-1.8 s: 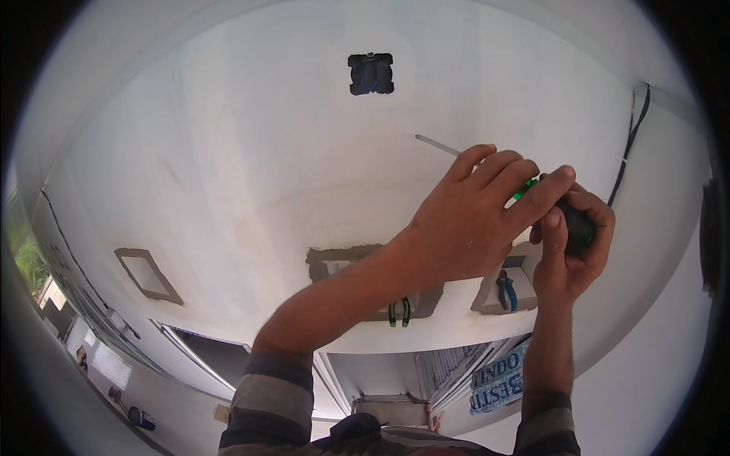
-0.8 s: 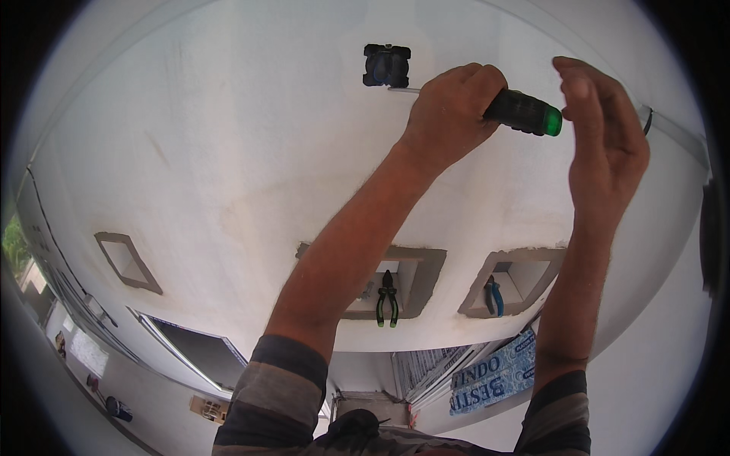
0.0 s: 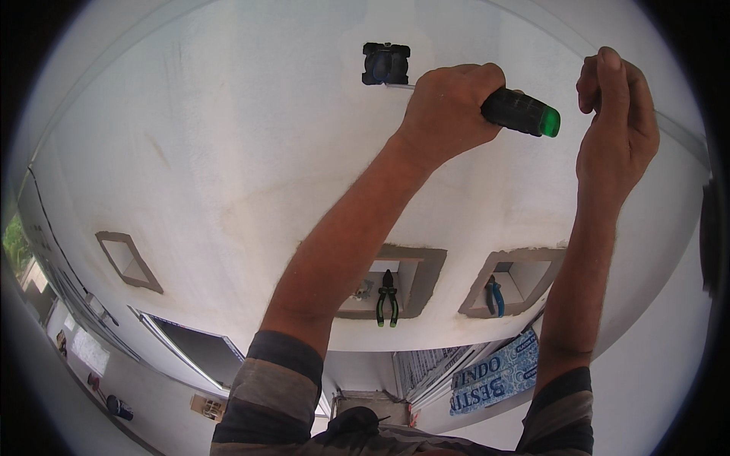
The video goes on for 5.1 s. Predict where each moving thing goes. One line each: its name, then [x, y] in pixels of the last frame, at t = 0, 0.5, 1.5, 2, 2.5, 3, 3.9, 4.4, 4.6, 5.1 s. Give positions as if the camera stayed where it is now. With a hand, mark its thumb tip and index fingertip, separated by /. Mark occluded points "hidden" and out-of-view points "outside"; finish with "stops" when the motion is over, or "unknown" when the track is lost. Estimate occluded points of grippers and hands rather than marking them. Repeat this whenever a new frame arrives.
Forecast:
large screwdriver with black and green handle: [488, 106] [491, 84] [418, 409] [399, 433] [397, 436] [399, 434] [403, 428] stops
small green screwdriver: hidden hidden hidden hidden hidden hidden [377, 354] [426, 120] [421, 114] [422, 104]
left hand: [504, 103]/[490, 96] [494, 96]/[493, 84] [352, 383]/[352, 375] [352, 409]/[353, 404] [351, 437]/[369, 431] [343, 432]/[359, 429] [364, 331]/[373, 333] [408, 103]/[423, 106] [402, 99]/[417, 101] [399, 95]/[415, 98]
right hand: [608, 61]/[587, 66] [499, 57]/[514, 67] [426, 415]/[430, 415] [391, 447]/[389, 437] [390, 449]/[389, 442] [398, 442]/[398, 438] [392, 364]/[386, 345] [430, 131]/[424, 111] [423, 120]/[414, 105] [425, 111]/[412, 106]

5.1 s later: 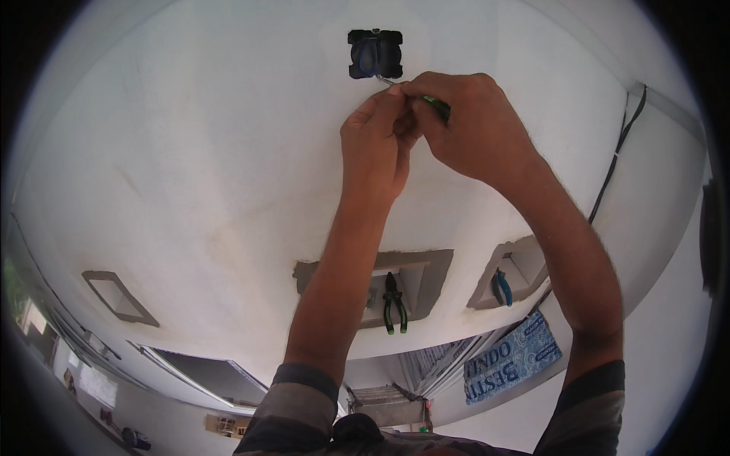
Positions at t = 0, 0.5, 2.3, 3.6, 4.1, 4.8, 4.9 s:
small green screwdriver: [420, 97] [423, 99] [511, 270] [430, 342] [436, 338] stops
electrical socket with metal frame: [372, 296] [372, 296] [372, 296] [368, 310] [404, 334] stops
left hand: [394, 88]/[411, 90] [397, 87]/[408, 91] [353, 281]/[354, 274] [356, 319]/[350, 315] [389, 346]/[384, 339] stops
right hand: [426, 105]/[409, 100] [429, 105]/[413, 94] [513, 273]/[506, 258] [414, 346]/[413, 342] [418, 341]/[416, 340] [423, 337]/[424, 336] [423, 336]/[424, 335]

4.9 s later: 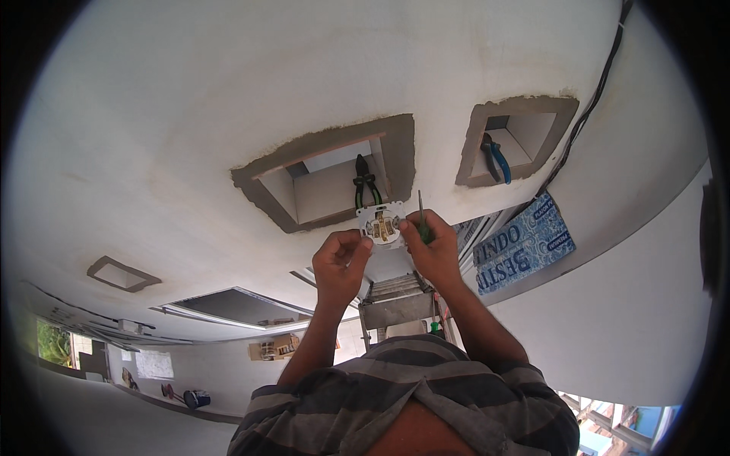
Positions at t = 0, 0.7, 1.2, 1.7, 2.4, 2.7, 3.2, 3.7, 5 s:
small green screwdriver: [423, 222] [425, 233] [405, 257] [392, 263] [380, 262] [385, 263] [386, 265] [376, 276] [414, 282]
electrical socket with metal frame: [382, 226] [383, 241] [355, 246] [341, 243] [345, 250] [344, 250] [340, 249] hidden [324, 193]
left hand: [366, 243]/[361, 238] [354, 236]/[369, 228] [335, 245]/[361, 229] [318, 244]/[342, 220] [321, 250]/[339, 220] [320, 250]/[339, 219] [315, 249]/[334, 219] unknown
right hand: [400, 224]/[403, 222] [398, 237]/[397, 237] [408, 267]/[402, 250] [395, 272]/[390, 257] [390, 276]/[382, 260] [388, 274]/[384, 260] [388, 277]/[386, 262] [381, 287]/[375, 271] [415, 291]/[415, 280]

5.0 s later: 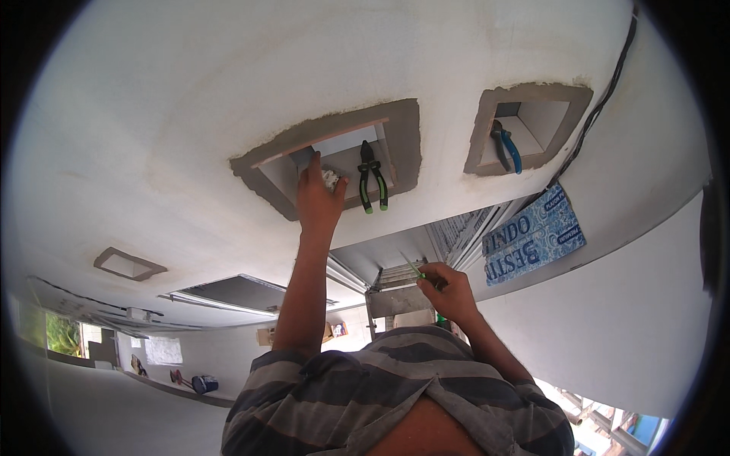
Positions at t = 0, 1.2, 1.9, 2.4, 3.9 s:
small green screwdriver: [419, 274] [360, 226] [300, 189] stops
left hand: [344, 181]/[318, 153] [332, 214]/[313, 197] [315, 225]/[307, 214] [311, 224]/[308, 215] outside
right hand: [421, 282]/[421, 270] [373, 251]/[359, 213] [309, 211]/[310, 201] [316, 215]/[313, 198] [391, 218]/[391, 209]

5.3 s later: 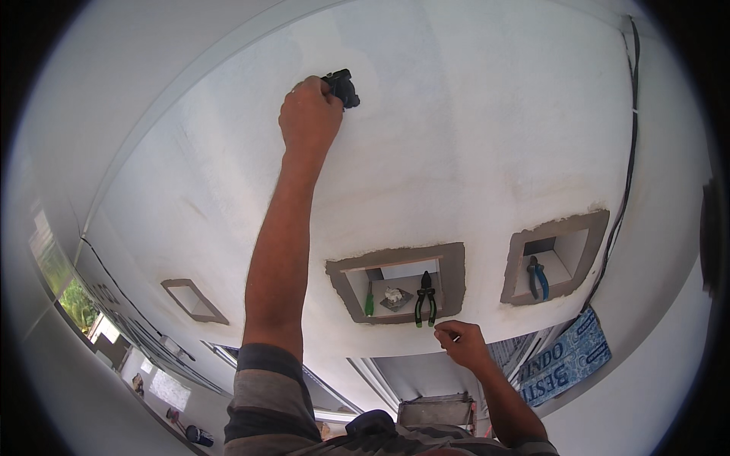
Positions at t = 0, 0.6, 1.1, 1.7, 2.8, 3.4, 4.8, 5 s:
black wire: hidden hidden [305, 85] [323, 94] hidden hidden [305, 78] [305, 78]
left hand: [327, 97]/[323, 93] [334, 96]/[326, 100] [314, 84]/[314, 87] [348, 101]/[343, 102] [337, 100]/[330, 100] [341, 98]/[335, 97] [329, 94]/[320, 98] [342, 101]/[331, 99]
right hand: [436, 333]/[437, 328] [441, 336]/[441, 331] [445, 340]/[445, 336] [446, 342]/[446, 340] [447, 346]/[447, 344] [438, 350]/[438, 348] [442, 352]/[441, 349] [443, 336]/[442, 331]

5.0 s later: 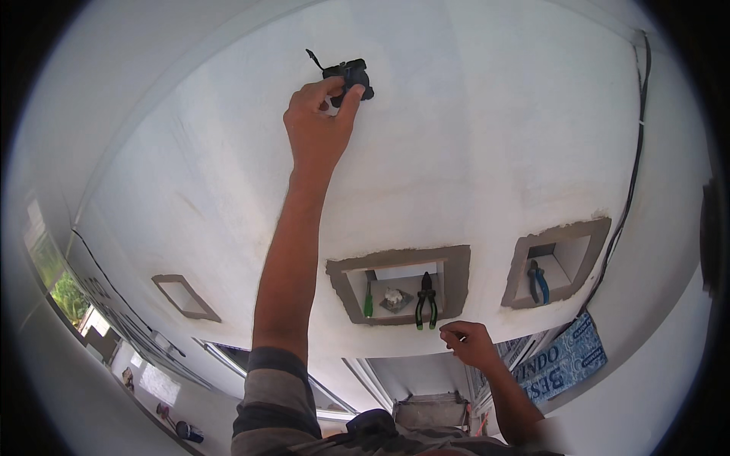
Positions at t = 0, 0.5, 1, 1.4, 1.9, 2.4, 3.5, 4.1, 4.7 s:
black wire: [317, 63] [317, 63] [317, 63] [323, 49] [351, 60] [348, 56] hidden [354, 59] [332, 60]
blue wire: [348, 81] [339, 79] [335, 89] [337, 86] [339, 83] [324, 81] [320, 73] [338, 77] hidden
left hand: [353, 89]/[341, 86] [341, 95]/[335, 92] [357, 101]/[346, 87] [355, 94]/[345, 86] [348, 87]/[340, 84] [337, 83]/[333, 76] [329, 76]/[331, 77] [349, 85]/[340, 82] [354, 95]/[353, 91]
right hand: [443, 335]/[442, 331] [448, 223]/[445, 216] [355, 71]/[349, 61] [341, 63]/[353, 66] [371, 73]/[373, 73] [363, 71]/[369, 71] [349, 105]/[350, 93] [359, 73]/[369, 71] [353, 77]/[353, 83]

